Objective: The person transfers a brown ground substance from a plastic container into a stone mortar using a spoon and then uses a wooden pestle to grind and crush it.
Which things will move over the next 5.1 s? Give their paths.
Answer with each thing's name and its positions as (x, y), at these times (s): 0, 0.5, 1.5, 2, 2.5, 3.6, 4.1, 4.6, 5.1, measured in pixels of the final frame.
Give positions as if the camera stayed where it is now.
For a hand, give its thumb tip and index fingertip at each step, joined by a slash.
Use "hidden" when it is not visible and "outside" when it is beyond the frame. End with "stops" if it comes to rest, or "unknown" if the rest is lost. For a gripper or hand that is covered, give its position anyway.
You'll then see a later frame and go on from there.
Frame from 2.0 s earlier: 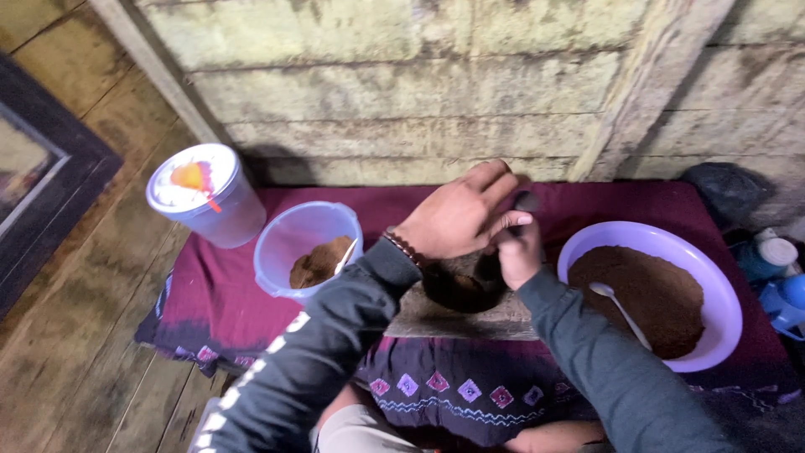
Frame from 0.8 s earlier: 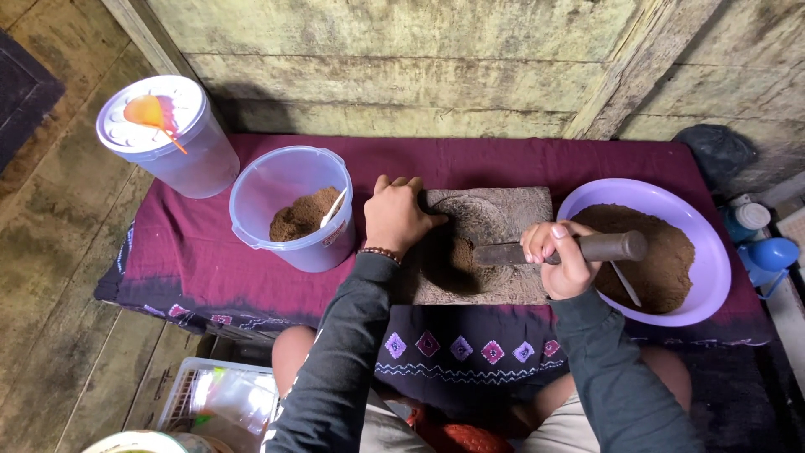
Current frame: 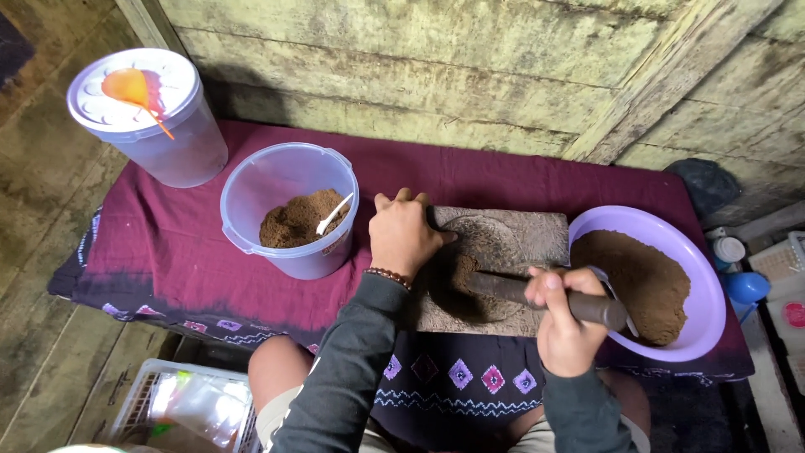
dark wooden pestle: (538, 296) (514, 317) (509, 303) (496, 302) (510, 298) (512, 298) (504, 291) (506, 286) (521, 301)
right hand: (549, 277)/(551, 297) (521, 316)/(536, 323) (570, 340)/(530, 331) (553, 335)/(515, 331) (576, 343)/(526, 325) (577, 326)/(536, 323) (558, 318)/(522, 314) (563, 322)/(521, 313) (594, 339)/(547, 329)

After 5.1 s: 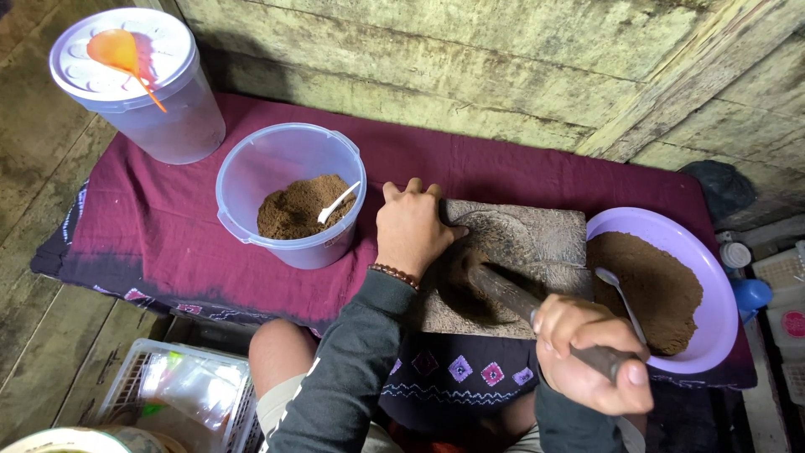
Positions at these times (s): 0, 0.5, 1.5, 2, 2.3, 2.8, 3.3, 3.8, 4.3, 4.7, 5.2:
dark wooden pestle: (547, 320) (534, 320) (542, 305) (557, 311) (529, 298) (543, 299) (544, 309) (525, 297) (518, 287) (538, 311) (533, 310)
right hand: (631, 370)/(575, 352) (602, 354)/(555, 348) (606, 340)/(559, 332) (650, 360)/(588, 340) (587, 325)/(543, 322) (624, 339)/(566, 322) (617, 341)/(565, 334) (583, 318)/(542, 320) (579, 304)/(536, 305) (608, 338)/(563, 337) (582, 327)/(540, 333)

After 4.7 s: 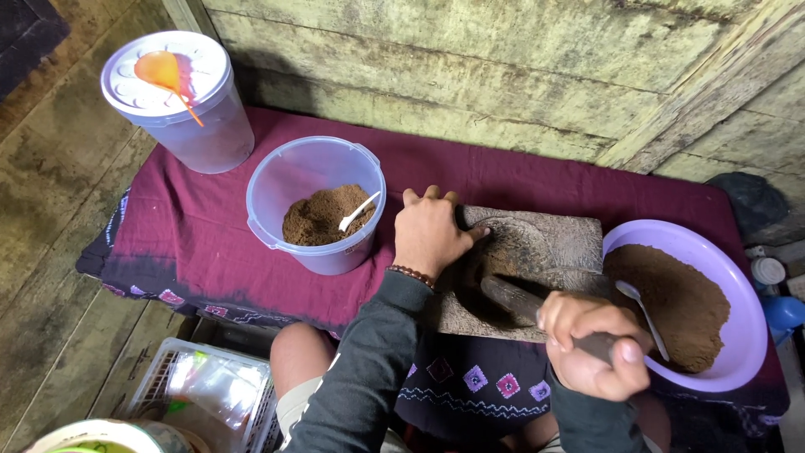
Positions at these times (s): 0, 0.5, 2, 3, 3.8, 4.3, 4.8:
dark wooden pestle: (551, 317) (547, 316) (561, 310) (563, 329) (585, 304) (548, 305) (533, 287)
right hand: (621, 346)/(576, 344) (595, 333)/(553, 339) (602, 327)/(555, 334) (631, 366)/(581, 365) (688, 351)/(620, 338) (608, 316)/(568, 326) (577, 288)/(542, 303)

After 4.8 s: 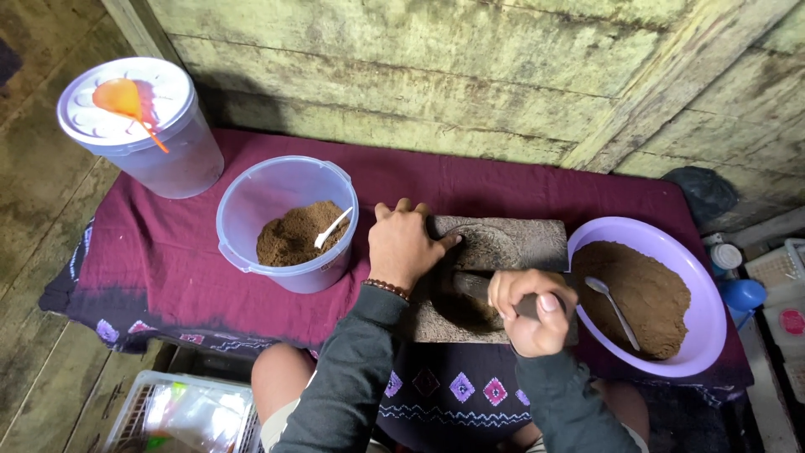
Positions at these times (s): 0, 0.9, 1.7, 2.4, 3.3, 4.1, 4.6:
dark wooden pestle: (501, 296) (496, 305) (502, 313) (508, 318) (537, 327) (555, 326) (509, 309)
right hand: (541, 294)/(511, 311) (542, 314)/(512, 326) (550, 323)/(516, 335) (557, 337)/(524, 346) (615, 356)/(563, 353) (640, 351)/(582, 353) (557, 321)/(522, 330)

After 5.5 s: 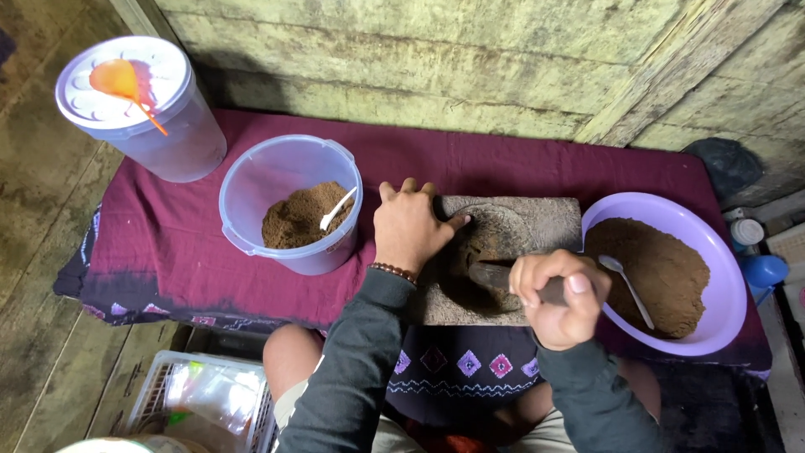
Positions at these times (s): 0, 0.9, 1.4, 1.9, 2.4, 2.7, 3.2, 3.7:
dark wooden pestle: (526, 281) (525, 299) (514, 283) (539, 299) (521, 289) (548, 294) (515, 283) (494, 286)
right hand: (571, 280)/(533, 295) (586, 310)/(546, 320) (571, 281)/(532, 299) (620, 332)/(557, 327) (573, 300)/(532, 310) (640, 327)/(573, 323) (569, 289)/(529, 302) (520, 304)/(492, 309)

